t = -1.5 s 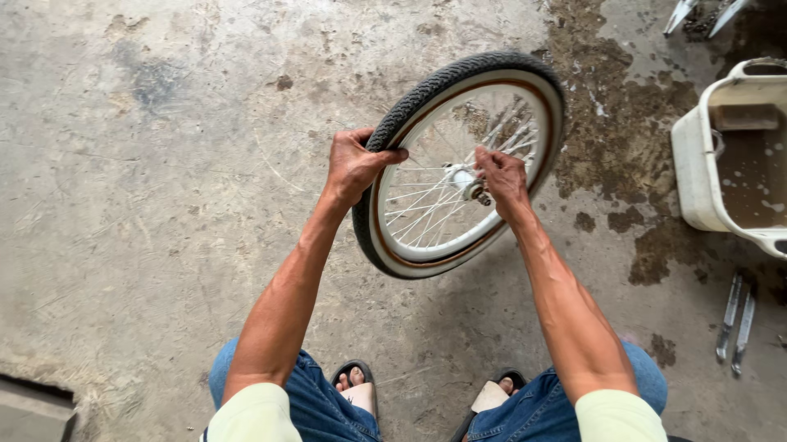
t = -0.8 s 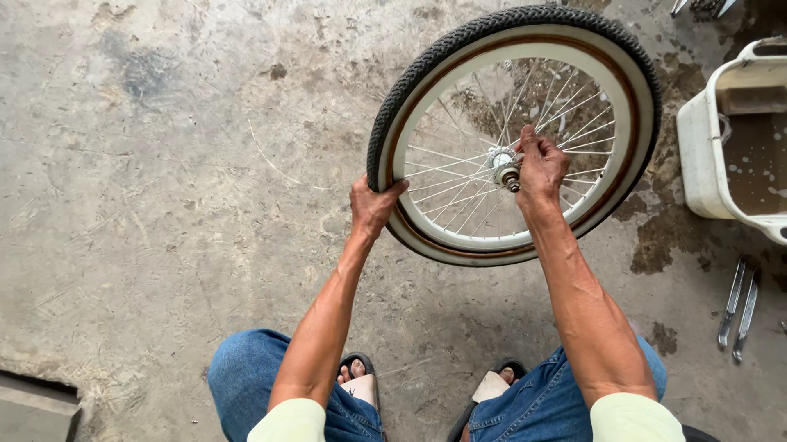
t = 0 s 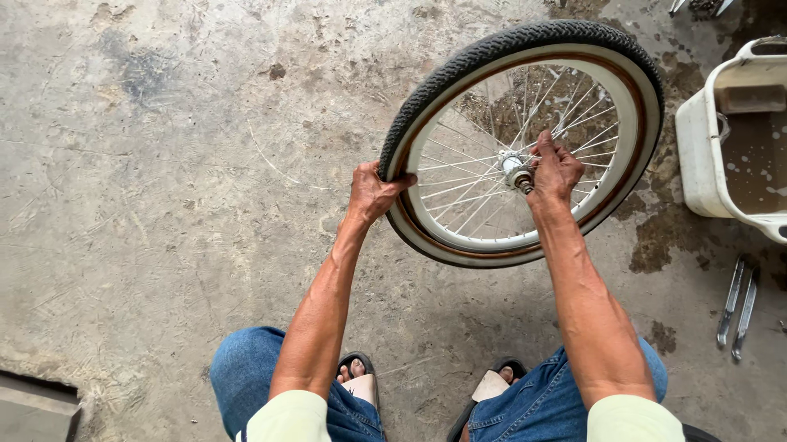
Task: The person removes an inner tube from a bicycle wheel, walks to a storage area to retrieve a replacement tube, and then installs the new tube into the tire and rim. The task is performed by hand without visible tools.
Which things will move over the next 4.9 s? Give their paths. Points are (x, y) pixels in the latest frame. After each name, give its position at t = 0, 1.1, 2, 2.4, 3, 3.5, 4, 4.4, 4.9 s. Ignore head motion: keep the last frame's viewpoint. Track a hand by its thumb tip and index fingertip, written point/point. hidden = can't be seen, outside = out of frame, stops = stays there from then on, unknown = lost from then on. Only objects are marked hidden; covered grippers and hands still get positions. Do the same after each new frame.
bicycle wheel with white rim and tire: (519, 153) (528, 171) (524, 179) (488, 195) (463, 218) (470, 220) (471, 221) (477, 221) (477, 224)
left hand: (413, 179)/(407, 170) (433, 187)/(426, 187) (433, 194)/(427, 182) (416, 167)/(413, 162) (422, 166)/(423, 164) (432, 165)/(435, 163) (444, 178)/(440, 157) (461, 181)/(459, 151) (460, 174)/(461, 164)
right hand: (543, 125)/(537, 142) (555, 132)/(554, 145) (566, 151)/(558, 158) (526, 196)/(513, 206) (487, 219)/(471, 234) (480, 160)/(486, 121) (477, 163)/(489, 139) (497, 162)/(491, 150) (493, 162)/(504, 154)

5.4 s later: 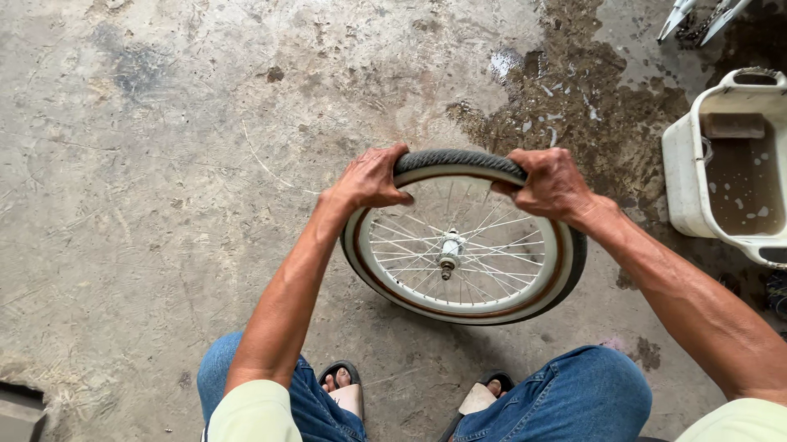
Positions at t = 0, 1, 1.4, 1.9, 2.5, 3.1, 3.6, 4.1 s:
bicycle wheel with white rim and tire: (459, 241) (456, 239) (456, 239) (441, 233) (445, 222) (452, 220) stops
left hand: (409, 203)/(406, 169) (447, 178)/(435, 166) (435, 188)/(433, 166) (416, 179)/(404, 157) (386, 187)/(343, 153) (381, 243)/(362, 212) (380, 249)/(363, 231) (383, 225)/(361, 220)
right hand: (498, 181)/(515, 178) (467, 173)/(474, 148) (475, 188)/(479, 151) (506, 170)/(490, 142) (500, 160)/(493, 133) (490, 165)/(492, 130) (532, 147)/(537, 132) (652, 346)/(663, 361)

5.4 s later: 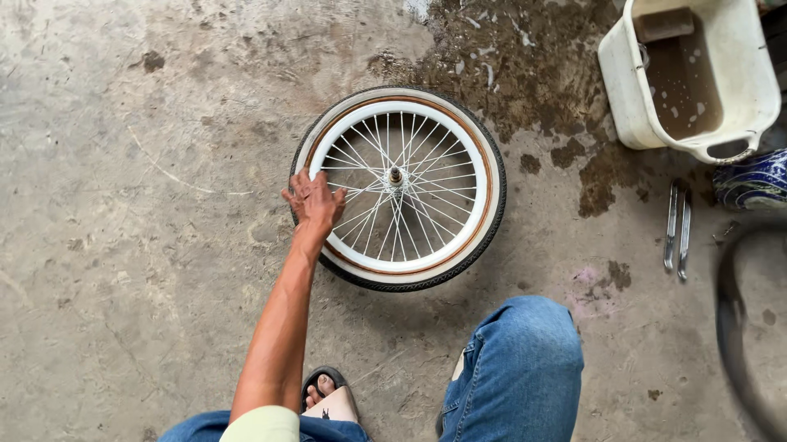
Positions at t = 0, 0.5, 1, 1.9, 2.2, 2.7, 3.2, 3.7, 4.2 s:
black rubber inner tube: hidden hidden (432, 191) (428, 165) (423, 165) (421, 155) (412, 185) (421, 195) (403, 177)
left hand: (345, 189)/(324, 174) (332, 142)/(338, 152) (298, 170)/(301, 170) (342, 184)/(316, 166) (334, 203)/(323, 181) (327, 223)/(345, 201) (340, 266)/(342, 264) (358, 282)/(358, 276) (387, 294)/(382, 276)

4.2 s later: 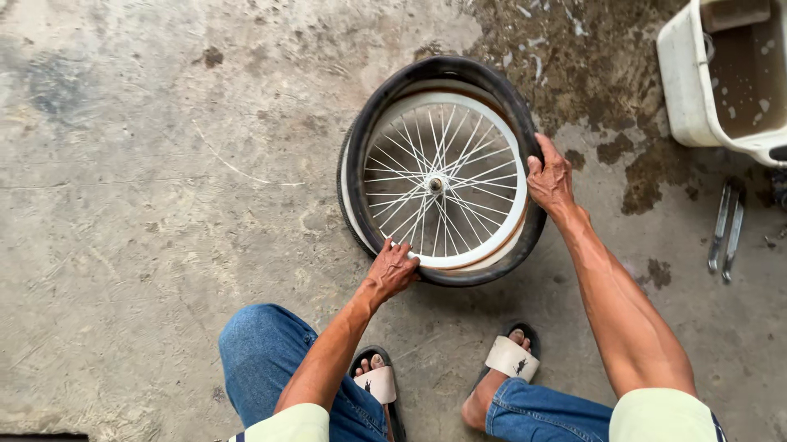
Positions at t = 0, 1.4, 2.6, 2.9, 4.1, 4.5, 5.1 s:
black rubber inner tube: (445, 171) (444, 161) (449, 142) (447, 145) (451, 150) (442, 150) (435, 153)
left hand: (422, 279)/(418, 262) (418, 260)/(424, 243) (415, 268)/(421, 239) (418, 263)/(419, 250) (419, 270)/(429, 255) (413, 267)/(420, 256) (413, 273)/(414, 264)
right hand: (529, 146)/(533, 116) (469, 263)/(464, 250) (449, 228)/(448, 223) (443, 234)/(442, 228) (441, 282)/(440, 254) (448, 273)/(436, 261) (448, 282)/(441, 254)

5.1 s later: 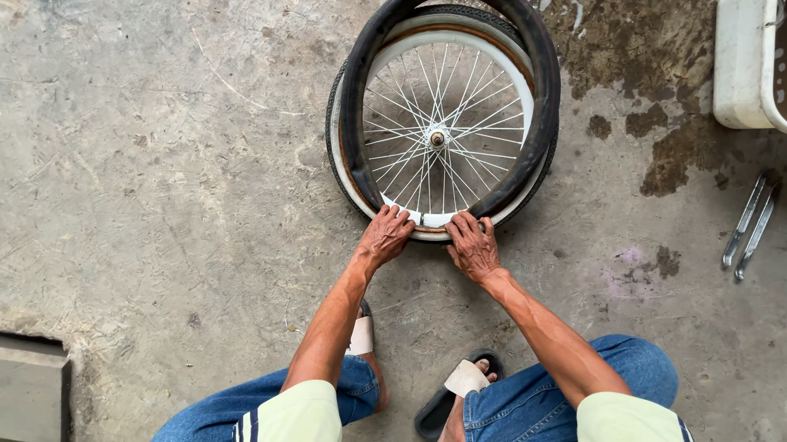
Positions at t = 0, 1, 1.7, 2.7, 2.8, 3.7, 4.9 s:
left hand: (408, 231)/(411, 223) (426, 246)/(431, 209) (424, 247)/(424, 218) (426, 241)/(436, 206) (427, 243)/(436, 205) (426, 222)/(427, 212) (415, 171)/(413, 178)
right hand: (443, 244)/(440, 214) (430, 242)/(427, 211) (430, 239)/(427, 219) (430, 242)/(427, 223) (430, 242)/(427, 223) (454, 220)/(447, 201) (474, 185)/(479, 185)

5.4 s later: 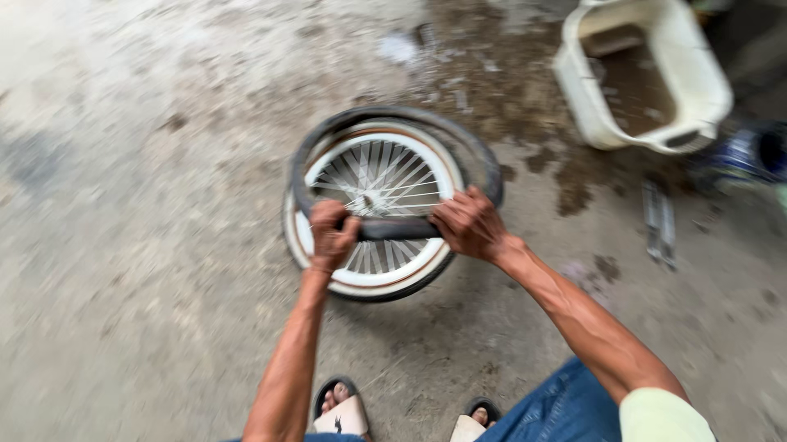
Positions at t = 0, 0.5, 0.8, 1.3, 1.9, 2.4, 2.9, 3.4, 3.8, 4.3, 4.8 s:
black rubber inner tube: (396, 174) (418, 131) (465, 148) (714, 263) hidden hidden hidden outside outside outside outside
left hand: (357, 210)/(352, 216) (366, 107)/(358, 112) (415, 98)/(408, 121) (695, 227)/(615, 199) unknown
right hand: (426, 215)/(432, 213) (480, 135)/(492, 127) (536, 156)/(560, 143) outside unknown

